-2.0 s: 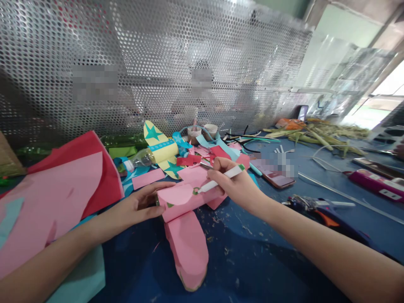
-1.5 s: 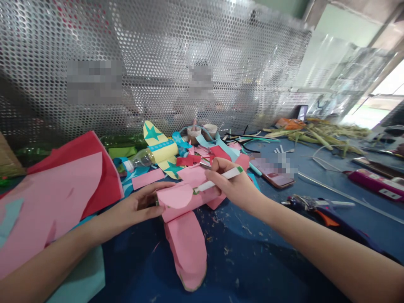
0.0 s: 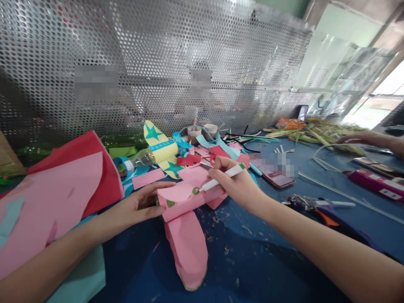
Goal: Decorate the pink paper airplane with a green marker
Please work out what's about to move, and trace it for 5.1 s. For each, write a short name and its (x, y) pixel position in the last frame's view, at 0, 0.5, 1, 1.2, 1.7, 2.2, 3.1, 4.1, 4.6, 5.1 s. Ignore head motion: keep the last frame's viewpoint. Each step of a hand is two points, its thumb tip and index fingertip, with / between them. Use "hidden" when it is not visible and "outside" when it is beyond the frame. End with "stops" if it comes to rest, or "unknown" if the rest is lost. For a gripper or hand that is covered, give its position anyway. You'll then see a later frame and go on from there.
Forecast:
pink paper airplane: (187, 203) (187, 202) (187, 202) (187, 202) (187, 203) (187, 203) (186, 202) (179, 172) (167, 158) (176, 179)
white marker with green tip: (222, 178) (223, 177) (223, 177) (223, 177) (222, 177) (221, 178) (222, 178) (265, 144) (263, 164) (217, 180)
left hand: (169, 203)/(177, 184) (167, 203)/(176, 184) (169, 202)/(176, 184) (168, 202)/(176, 184) (167, 204)/(176, 184) (168, 203)/(176, 184) (168, 203)/(176, 184) (150, 201)/(169, 187) (134, 167)/(146, 160) (142, 170)/(162, 174)
right hand: (209, 173)/(220, 178) (211, 171)/(221, 176) (209, 170)/(220, 176) (209, 170)/(220, 176) (207, 172)/(219, 177) (207, 171)/(219, 177) (207, 172)/(220, 176) (257, 125)/(257, 134) (249, 146)/(237, 152) (195, 197)/(192, 170)

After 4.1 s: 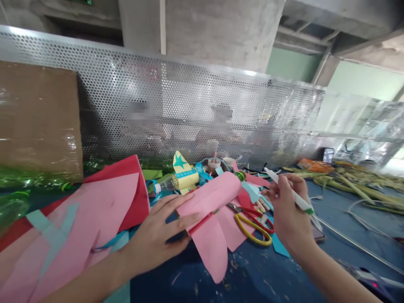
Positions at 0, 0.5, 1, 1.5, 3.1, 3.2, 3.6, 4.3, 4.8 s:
pink paper airplane: (208, 203) (198, 188) (205, 208) (206, 214) (208, 224) (210, 225) (207, 223) (200, 217) (200, 217)
white marker with green tip: (289, 191) (287, 211) (243, 218) (239, 213) (253, 235) (258, 226) (259, 212) (281, 200) (298, 191)
left hand: (182, 225)/(200, 216) (175, 193)/(180, 187) (180, 196)/(191, 201) (184, 192)/(197, 205) (195, 222)/(195, 205) (195, 218)/(198, 209) (196, 216)/(200, 211) (171, 234)/(188, 199) (173, 234)/(190, 198)
right hand: (280, 174)/(280, 180) (274, 193)/(262, 195) (221, 230)/(221, 204) (228, 214)/(218, 198) (223, 254)/(240, 225) (232, 246)/(244, 216) (236, 208)/(245, 203) (265, 172)/(259, 183) (264, 185)/(273, 184)

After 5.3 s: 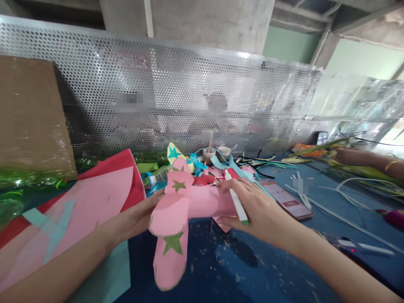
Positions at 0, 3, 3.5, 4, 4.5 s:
pink paper airplane: (191, 202) hidden (131, 177) stops
white marker with green tip: (236, 199) (236, 201) (222, 205) (214, 200) hidden
right hand: (222, 214)/(222, 195) (227, 199)/(222, 196) (222, 209)/(218, 211) (219, 208)/(222, 201) (239, 197)/(232, 194)

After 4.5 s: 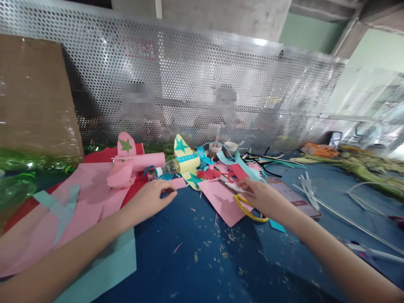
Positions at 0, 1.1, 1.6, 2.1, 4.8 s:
large pink paper sheet: (79, 206) (43, 239) (22, 233) hidden (235, 238)
small pink paper piece: (96, 245) (96, 245) (104, 249) (116, 254) (124, 266)
light blue paper strip: (67, 213) hidden hidden hidden (166, 219)
left hand: (175, 194)/(176, 197) (123, 209)/(120, 200) (100, 207)/(111, 201) (166, 195)/(172, 199) (160, 218)/(167, 223)

